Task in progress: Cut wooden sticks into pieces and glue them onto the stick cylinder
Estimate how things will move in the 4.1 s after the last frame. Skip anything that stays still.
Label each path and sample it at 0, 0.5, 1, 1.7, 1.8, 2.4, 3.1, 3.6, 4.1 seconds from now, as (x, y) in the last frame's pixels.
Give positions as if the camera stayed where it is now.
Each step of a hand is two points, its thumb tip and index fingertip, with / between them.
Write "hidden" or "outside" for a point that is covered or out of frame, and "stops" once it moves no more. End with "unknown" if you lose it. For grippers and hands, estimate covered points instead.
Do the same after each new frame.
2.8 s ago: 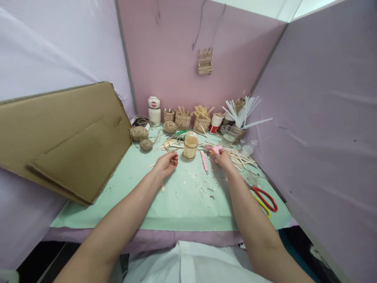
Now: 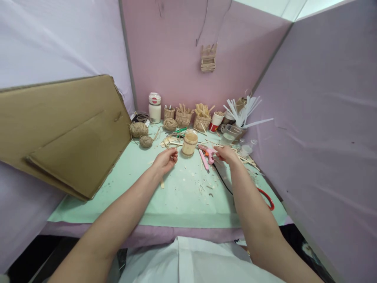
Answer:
pink hot glue gun: (210, 153) (210, 150) (212, 149) (221, 139) (217, 145) (207, 162) stops
small cut wooden stick piece: (176, 151) (176, 150) (176, 150) (176, 149) (177, 149) (182, 153) stops
left hand: (177, 149)/(176, 149) (177, 149)/(175, 149) (177, 150)/(176, 149) (177, 150)/(176, 149) (178, 150)/(177, 149) (182, 154)/(181, 153) stops
right hand: (214, 146)/(215, 146) (212, 146)/(213, 146) (209, 148)/(210, 147) (213, 144)/(215, 143) (210, 150)/(211, 150) (205, 162)/(199, 165) (203, 162)/(199, 170) stops

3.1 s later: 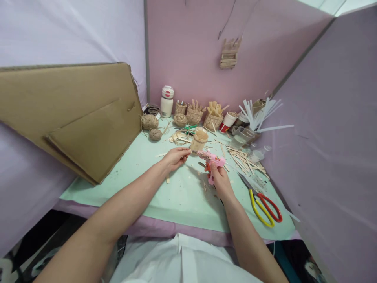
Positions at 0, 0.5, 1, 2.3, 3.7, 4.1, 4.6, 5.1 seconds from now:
pink hot glue gun: (213, 162) (214, 162) (214, 162) (214, 162) (214, 162) (214, 162) (214, 163) (232, 156)
small cut wooden stick piece: (191, 152) (192, 152) (192, 151) (191, 152) (191, 153) (192, 152) (192, 152) (186, 143)
left hand: (192, 152)/(190, 150) (193, 152)/(191, 151) (193, 152)/(191, 150) (192, 151)/(190, 150) (193, 152)/(191, 150) (193, 151)/(191, 150) (193, 151)/(191, 150) (186, 145)/(184, 144)
right hand: (212, 161)/(206, 169) (213, 162)/(207, 169) (212, 162)/(206, 169) (212, 162)/(207, 170) (212, 162)/(209, 173) (213, 162)/(209, 173) (212, 162)/(209, 174) (228, 151)/(224, 159)

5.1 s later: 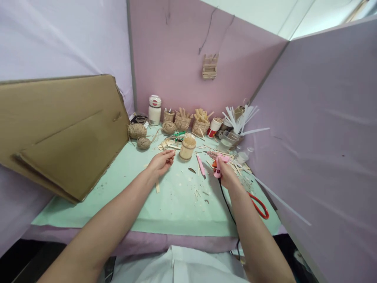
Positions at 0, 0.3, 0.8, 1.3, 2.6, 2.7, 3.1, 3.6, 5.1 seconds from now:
pink hot glue gun: (219, 160) (213, 160) (212, 164) stops
small cut wooden stick piece: (175, 152) (176, 153) (177, 158) (178, 158) stops
left hand: (175, 153)/(173, 152) (174, 152)/(172, 152) (177, 154)/(176, 152) (179, 155)/(177, 155) (180, 159)/(180, 159) stops
right hand: (216, 156)/(212, 164) (209, 159)/(209, 163) (179, 158)/(176, 158) (180, 159)/(178, 160) stops

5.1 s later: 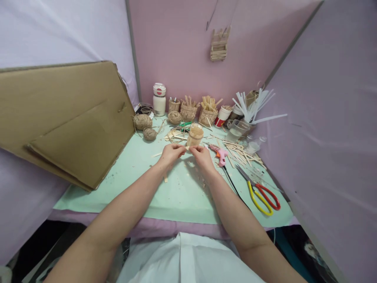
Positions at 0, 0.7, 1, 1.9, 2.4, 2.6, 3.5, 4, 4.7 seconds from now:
pink hot glue gun: (220, 154) (220, 154) (220, 154) (220, 154) (220, 154) (220, 154) (220, 153) (227, 148) (227, 157)
small cut wooden stick piece: (187, 149) (187, 149) (187, 149) (187, 149) (187, 149) (187, 149) (188, 145) (195, 149) (190, 156)
left hand: (186, 149)/(187, 149) (186, 150)/(187, 150) (186, 150)/(187, 150) (186, 150)/(187, 151) (186, 150)/(187, 151) (186, 149)/(187, 150) (190, 145)/(190, 146) (192, 151)/(195, 149) (185, 158)/(189, 158)
right hand: (190, 148)/(188, 150) (189, 149)/(188, 151) (189, 149)/(188, 151) (189, 149)/(188, 151) (189, 149)/(188, 151) (190, 148)/(188, 150) (222, 153)/(227, 161) (224, 155)/(225, 156) (221, 163)/(220, 162)

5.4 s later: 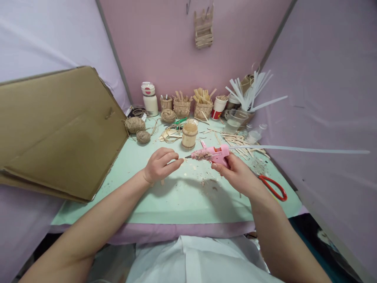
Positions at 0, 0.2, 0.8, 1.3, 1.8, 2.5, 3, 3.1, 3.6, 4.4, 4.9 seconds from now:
pink hot glue gun: (216, 155) (215, 154) (216, 155) (216, 155) (219, 155) (227, 147) (224, 150) stops
small cut wooden stick piece: (184, 160) (185, 159) (185, 160) (185, 160) (185, 160) (181, 141) (188, 141) (188, 142) (187, 142) (181, 137) (180, 137)
left hand: (178, 163)/(183, 162) (179, 162)/(182, 161) (180, 163)/(183, 162) (179, 163)/(183, 163) (179, 163)/(183, 162) (182, 141)/(181, 141) (189, 140)/(187, 142) (189, 141)/(188, 143) (187, 140)/(186, 141) (184, 137)/(183, 138) (182, 137)/(181, 137)
right hand: (214, 164)/(213, 160) (214, 163)/(212, 159) (213, 164)/(213, 162) (214, 164)/(212, 159) (215, 164)/(214, 160) (220, 149)/(220, 152) (220, 150)/(222, 152) (216, 147)/(218, 148) (187, 145)/(195, 132) (181, 145)/(190, 137) (180, 146)/(189, 139)

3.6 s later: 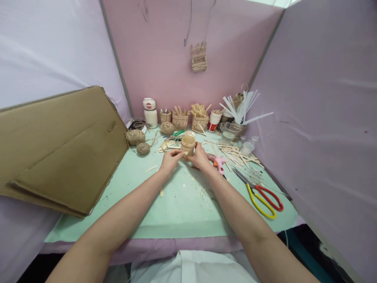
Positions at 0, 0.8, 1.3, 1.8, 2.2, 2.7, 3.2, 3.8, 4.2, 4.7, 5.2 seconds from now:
small cut wooden stick piece: (186, 153) (181, 149) (179, 149) (179, 150) (179, 150) (181, 151) (181, 151) hidden hidden hidden hidden
left hand: (186, 152)/(185, 153) (183, 150)/(182, 150) (181, 149)/(180, 149) (180, 149)/(179, 149) (179, 150)/(178, 151) (182, 150)/(177, 149) (182, 150)/(176, 150) (181, 147)/(178, 148) (163, 141)/(163, 143) (164, 140)/(163, 147) unknown
right hand: (186, 156)/(193, 144) (180, 157)/(189, 149) (179, 158)/(187, 150) (179, 160)/(187, 150) (179, 159)/(187, 150) (180, 158)/(188, 151) (180, 158)/(187, 151) (181, 158)/(190, 150) (183, 157)/(191, 148) (182, 158)/(188, 148) (209, 161)/(207, 154)

